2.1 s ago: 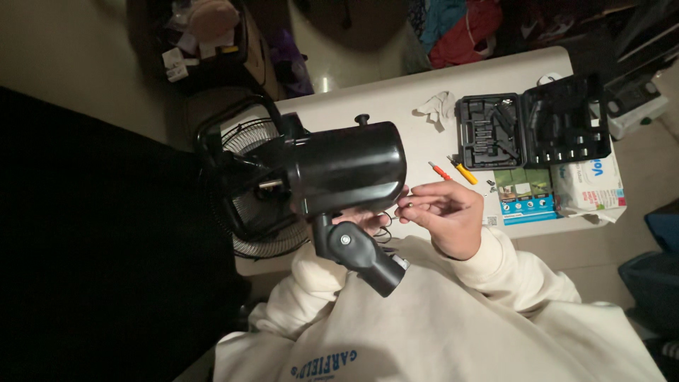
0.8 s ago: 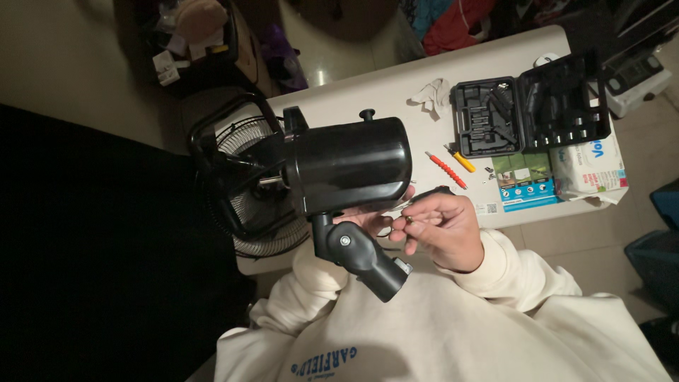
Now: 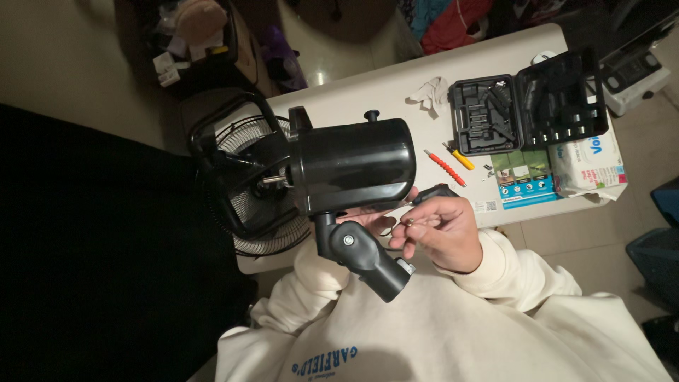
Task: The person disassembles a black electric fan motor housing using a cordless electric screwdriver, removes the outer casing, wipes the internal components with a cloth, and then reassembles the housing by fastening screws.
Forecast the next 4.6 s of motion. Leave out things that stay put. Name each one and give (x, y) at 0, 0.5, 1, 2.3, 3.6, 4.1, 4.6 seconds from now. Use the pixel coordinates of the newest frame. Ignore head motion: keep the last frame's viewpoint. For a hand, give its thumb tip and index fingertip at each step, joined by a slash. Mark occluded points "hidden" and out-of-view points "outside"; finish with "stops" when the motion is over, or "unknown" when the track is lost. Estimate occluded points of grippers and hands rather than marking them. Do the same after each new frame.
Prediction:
black fan motor housing: (352, 167) (351, 172) (363, 167) (369, 170) (370, 184) stops
small dark screw: (410, 223) hidden hidden (491, 181) stops
short silver screwdriver bit: hidden hidden hidden (487, 193) hidden (393, 192) (391, 189)
left hand: (329, 206)/(371, 178) (329, 209)/(372, 178) (325, 206)/(368, 175) (324, 188)/(359, 156) (358, 208)/(334, 152) (354, 211)/(330, 154) (356, 209)/(329, 155)
right hand: (414, 228)/(408, 221) (498, 141)/(486, 161) (469, 180)/(470, 176) (485, 197)/(490, 192) (435, 179)/(442, 174) (391, 196)/(399, 192) (391, 191)/(396, 192)

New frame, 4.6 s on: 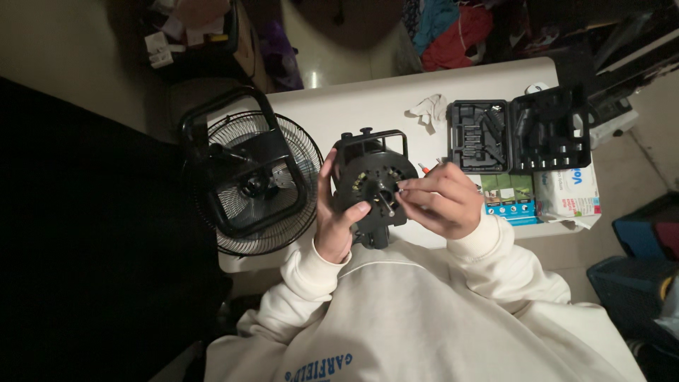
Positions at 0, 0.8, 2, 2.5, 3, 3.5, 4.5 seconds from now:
black fan motor housing: (375, 185) (374, 179) (364, 178) (359, 184) (363, 188) (366, 188) (371, 189)
black cordless screwdriver: hidden hidden (430, 212) (438, 209) (445, 209) (435, 208) (434, 204)
long silver screwdriver bit: hidden hidden (396, 215) (397, 202) (398, 187) stops
left hand: (362, 208)/(336, 150) (367, 203)/(339, 150) (354, 194)/(341, 170) (350, 197)/(336, 172) (354, 202)/(340, 174) (358, 200)/(344, 173) (363, 201)/(349, 173)
right hand: (399, 193)/(406, 194) (403, 193)/(411, 184) (431, 224)/(447, 205) (392, 212)/(387, 201) (402, 198)/(406, 187) (418, 212)/(415, 203) (421, 204)/(424, 197)

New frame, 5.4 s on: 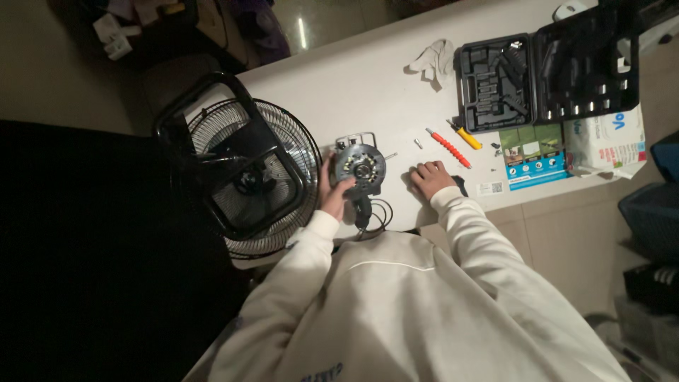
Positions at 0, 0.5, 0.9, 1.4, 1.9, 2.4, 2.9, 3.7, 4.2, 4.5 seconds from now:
black fan motor housing: (359, 168) (365, 152) (350, 130) (342, 135) (342, 135) (342, 135) (342, 135) (324, 128) (336, 130) (339, 129)
black cordless screwdriver: (437, 178) (430, 173) (430, 176) (426, 185) (396, 164) (392, 169) (387, 175) (438, 166) (439, 174) (436, 177)
short silver screwdriver bit: hidden hidden hidden hidden (417, 132) (410, 141) (403, 141) (411, 138) (410, 146) (405, 149)
left hand: (353, 182)/(333, 155) (372, 166)/(342, 135) (373, 152)/(346, 114) (376, 156)/(346, 134) (401, 182)/(392, 150) (395, 188)/(388, 153) (396, 192)/(389, 151) (349, 149)/(311, 110) (355, 149)/(328, 114) (356, 147)/(327, 113)
right hand: (413, 188)/(413, 174) (429, 170)/(433, 163) (428, 189)/(424, 187) (421, 173)/(424, 165) (423, 135)/(420, 126) (420, 146)/(414, 144) (412, 175)/(406, 142) (444, 167)/(436, 156) (440, 176)/(439, 169) (433, 182)/(434, 169)

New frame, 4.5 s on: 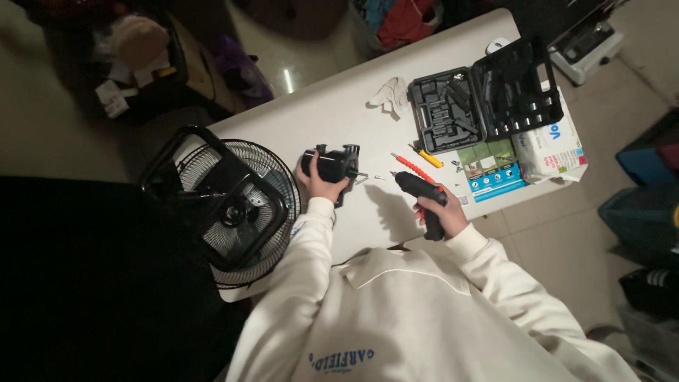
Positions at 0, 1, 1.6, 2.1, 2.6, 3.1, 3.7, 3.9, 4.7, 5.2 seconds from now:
black fan motor housing: (330, 166) (345, 188) stops
black cordless screwdriver: (423, 194) (381, 195) (384, 191) (384, 194) (384, 194) (383, 195) (383, 194) (382, 194) (401, 181) (392, 200)
left hand: (347, 180)/(317, 152) (341, 198)/(323, 182) stops
right hand: (421, 199)/(420, 189) (381, 202)/(381, 196) (384, 199)/(384, 194) (384, 202)/(383, 196) (383, 204)/(382, 196) (382, 206)/(379, 192) (383, 203)/(382, 195) (382, 204)/(379, 194) (398, 194)/(407, 173) (391, 213)/(392, 194)

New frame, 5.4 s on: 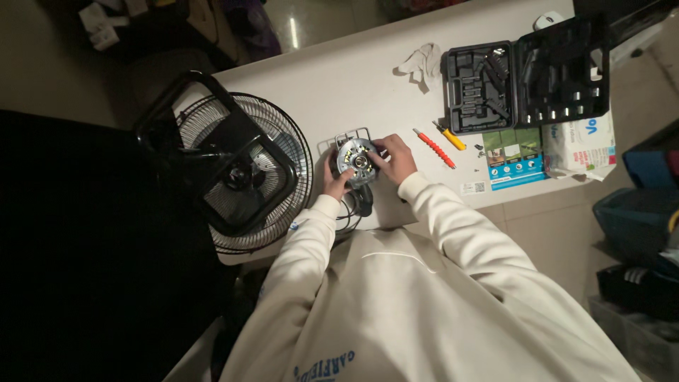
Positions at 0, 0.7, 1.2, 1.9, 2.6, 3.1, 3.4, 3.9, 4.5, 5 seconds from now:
black cordless screwdriver: (406, 181) (409, 184) (409, 184) (409, 184) (409, 184) (409, 184) (409, 181) (424, 175) (401, 166) (400, 164)
left hand: (352, 168)/(334, 149) (353, 167)/(341, 154) (360, 173)/(361, 149) (370, 171)/(367, 156) (371, 164)/(370, 157) stops
right hand: (374, 155)/(375, 145) (399, 147)/(403, 141) (380, 160)/(379, 153) (376, 165)/(373, 158) (376, 164)/(375, 157) (407, 170)/(404, 159) (418, 205)/(421, 181) (431, 197)/(427, 186) (410, 181)/(409, 175) (409, 181)/(411, 168)

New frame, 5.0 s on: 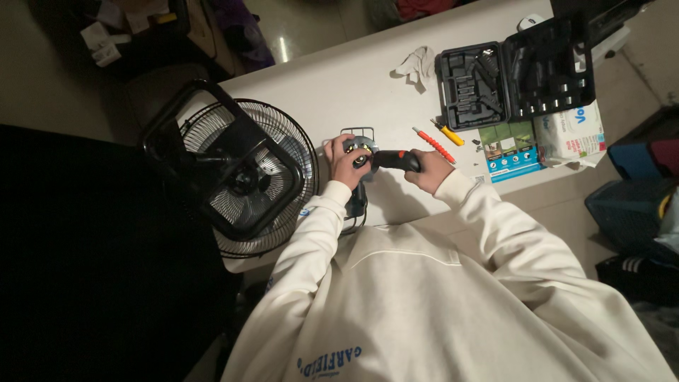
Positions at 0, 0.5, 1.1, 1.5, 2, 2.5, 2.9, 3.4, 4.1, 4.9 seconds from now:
black cordless screwdriver: (398, 160) (384, 153) stops
right hand: (408, 177)/(409, 165) (393, 164)/(398, 152) (395, 162)/(398, 152) (394, 162)/(397, 152) (393, 162)/(397, 152) (393, 161)/(397, 152) (394, 162)/(402, 158) (394, 160)/(397, 145) stops

